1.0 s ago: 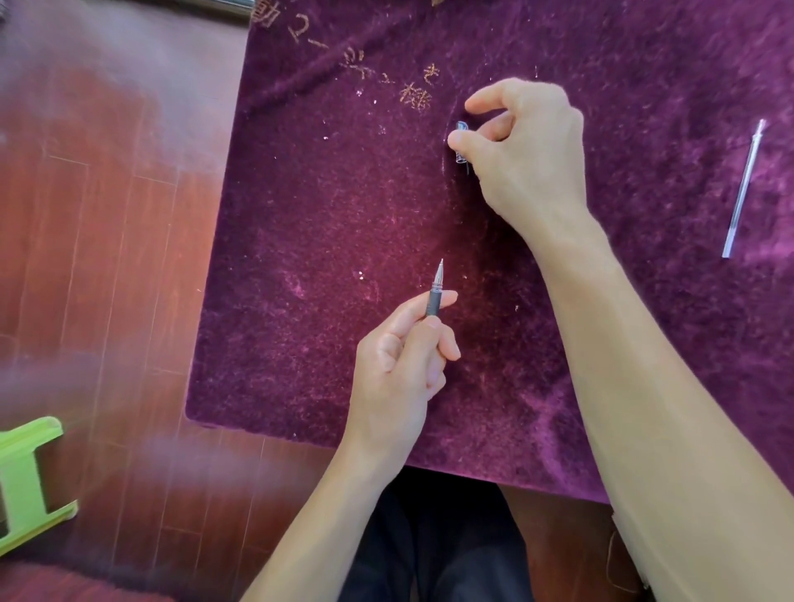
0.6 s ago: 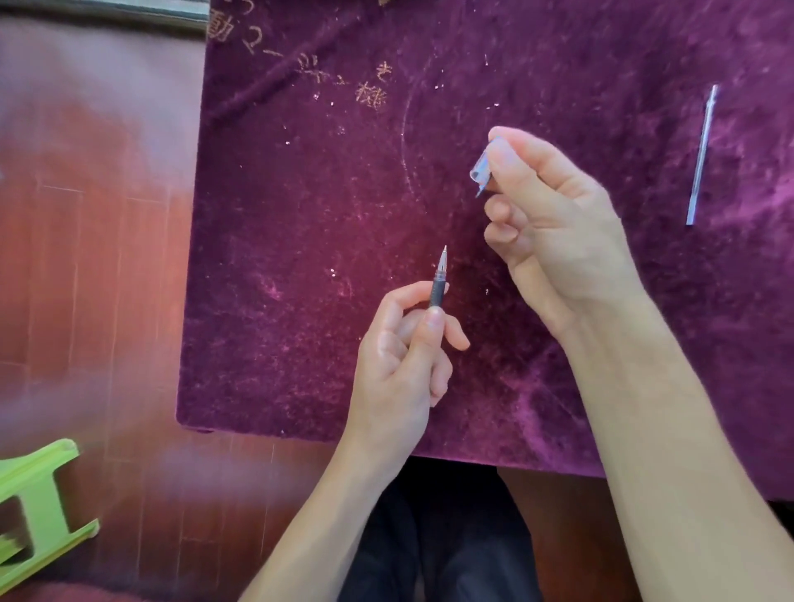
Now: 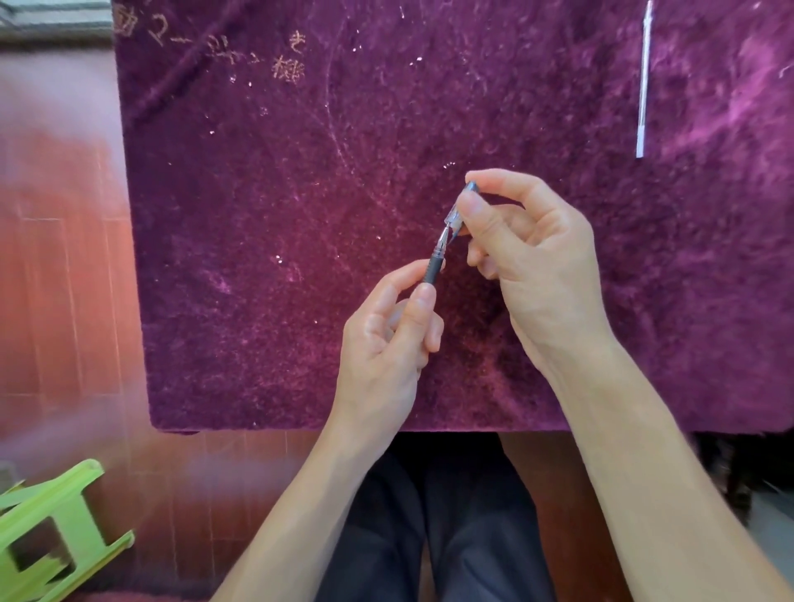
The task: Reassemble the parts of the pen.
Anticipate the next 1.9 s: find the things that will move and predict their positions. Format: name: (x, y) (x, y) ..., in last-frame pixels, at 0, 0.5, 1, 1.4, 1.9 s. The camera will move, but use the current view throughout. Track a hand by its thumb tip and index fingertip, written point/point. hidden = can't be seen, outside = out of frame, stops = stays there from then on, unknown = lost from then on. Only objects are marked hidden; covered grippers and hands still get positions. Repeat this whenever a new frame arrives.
pen with black grip: (428, 281) (434, 272) (430, 275) (432, 284) (427, 300)
clear pen cap: (460, 207) (449, 221) (444, 228) (446, 240) (429, 238)
left hand: (422, 288)/(437, 260) (428, 277)/(441, 258) (422, 280)/(438, 279) (423, 291)/(437, 292) (429, 294)/(429, 279)
right hand: (469, 200)/(470, 184) (457, 217)/(456, 200) (454, 225)/(452, 212) (457, 239)/(454, 227) (442, 234)/(442, 221)

